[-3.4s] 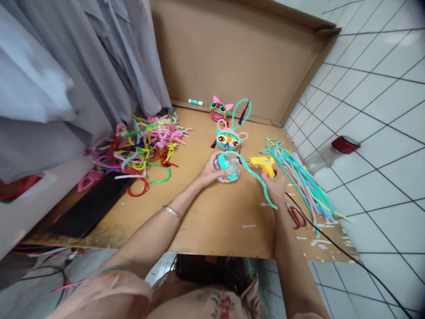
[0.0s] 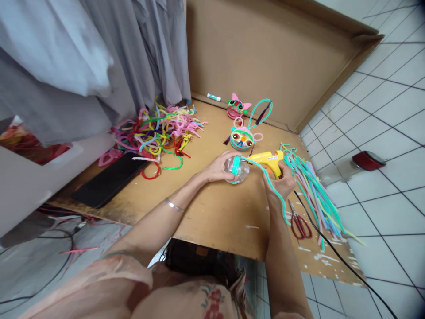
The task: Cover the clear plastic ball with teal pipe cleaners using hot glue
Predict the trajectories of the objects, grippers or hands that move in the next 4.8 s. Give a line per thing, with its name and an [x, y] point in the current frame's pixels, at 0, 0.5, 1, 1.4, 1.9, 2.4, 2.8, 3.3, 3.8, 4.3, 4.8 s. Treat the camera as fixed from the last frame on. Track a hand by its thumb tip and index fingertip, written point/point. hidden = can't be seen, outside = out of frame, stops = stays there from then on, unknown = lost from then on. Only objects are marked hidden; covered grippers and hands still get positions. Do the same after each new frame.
yellow hot glue gun: [270, 159] [271, 160] [271, 160] [271, 161] [270, 161] [271, 162] [273, 165] [268, 171] [275, 178] stops
teal pipe cleaner: [271, 185] [272, 186] [272, 186] [271, 187] [271, 186] [270, 187] [270, 182] [275, 179] [272, 190] [264, 195] [261, 198]
right hand: [264, 169]/[274, 164] [264, 168]/[275, 165] [266, 168]/[275, 164] [267, 169]/[276, 165] [266, 170]/[275, 166] [266, 169]/[274, 166] [268, 170]/[274, 170] [266, 174]/[274, 174] [256, 169]/[251, 168] [249, 173]/[246, 172] [245, 174]/[242, 174]

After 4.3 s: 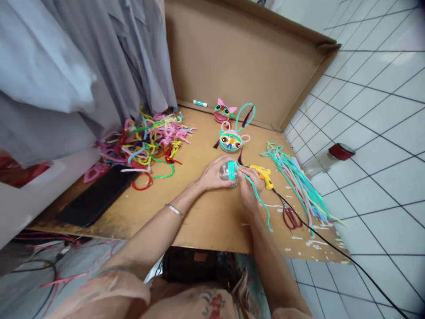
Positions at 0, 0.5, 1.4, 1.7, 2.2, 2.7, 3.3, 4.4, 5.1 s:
right hand: [240, 172]/[237, 172] [236, 174]/[233, 174] [236, 174]/[232, 175] [236, 173]/[233, 174] [235, 173]/[233, 173] [235, 173]/[234, 173] [235, 173]/[233, 173] [238, 167]/[234, 165] [241, 170]/[243, 162]

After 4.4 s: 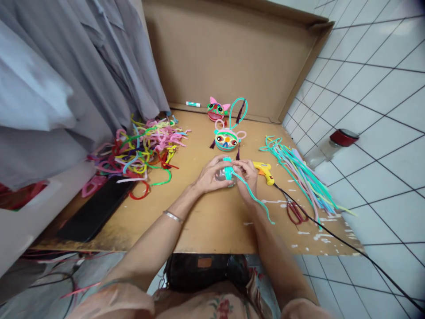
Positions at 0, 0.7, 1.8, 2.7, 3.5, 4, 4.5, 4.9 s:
clear plastic ball: [226, 172] [226, 173] [232, 176] [233, 179] [224, 168] [223, 165] [224, 167] [226, 168]
teal pipe cleaner: [252, 193] [252, 188] [257, 190] [262, 190] [238, 180] [243, 177] [249, 179] [250, 180]
left hand: [233, 184]/[233, 166] [233, 177]/[231, 162] [235, 186]/[235, 163] [234, 190]/[240, 166] [229, 173]/[225, 155] [227, 169]/[221, 154] [230, 171]/[224, 155] [230, 173]/[225, 155]
right hand: [234, 166]/[231, 164] [238, 169]/[240, 160] [242, 169]/[242, 162] [239, 169]/[236, 170] [239, 166]/[240, 155] [194, 247]/[199, 210] [257, 170]/[267, 170] [262, 167]/[272, 164]

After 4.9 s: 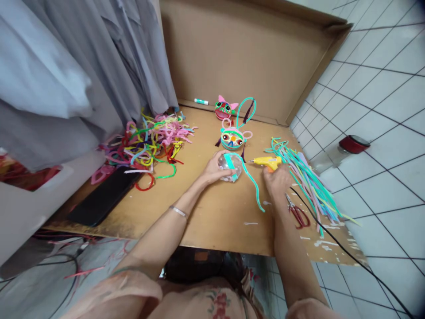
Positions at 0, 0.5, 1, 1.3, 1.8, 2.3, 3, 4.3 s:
yellow hot glue gun: [270, 163] [265, 157] [262, 157] [262, 156] [263, 156] [264, 156] [264, 156] [265, 168]
teal pipe cleaner: [253, 180] [248, 184] stops
right hand: [267, 168]/[277, 166] [261, 165]/[270, 160] [260, 165]/[268, 160] [260, 165]/[268, 160] [261, 166]/[269, 160] [262, 166]/[269, 160] [263, 167]/[269, 160] [262, 170]/[270, 167]

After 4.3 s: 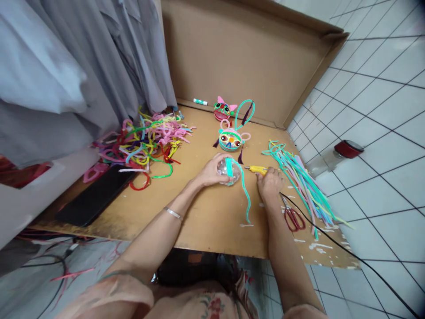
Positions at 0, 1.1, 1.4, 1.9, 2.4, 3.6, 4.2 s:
teal pipe cleaner: [244, 187] [253, 197] stops
left hand: [231, 180]/[232, 160] [231, 182]/[235, 162] [230, 182]/[235, 161] [231, 183]/[235, 162] [231, 184]/[236, 163] [231, 182]/[237, 165] [235, 182]/[238, 167]
right hand: [259, 173]/[267, 169] [241, 173]/[236, 172] stops

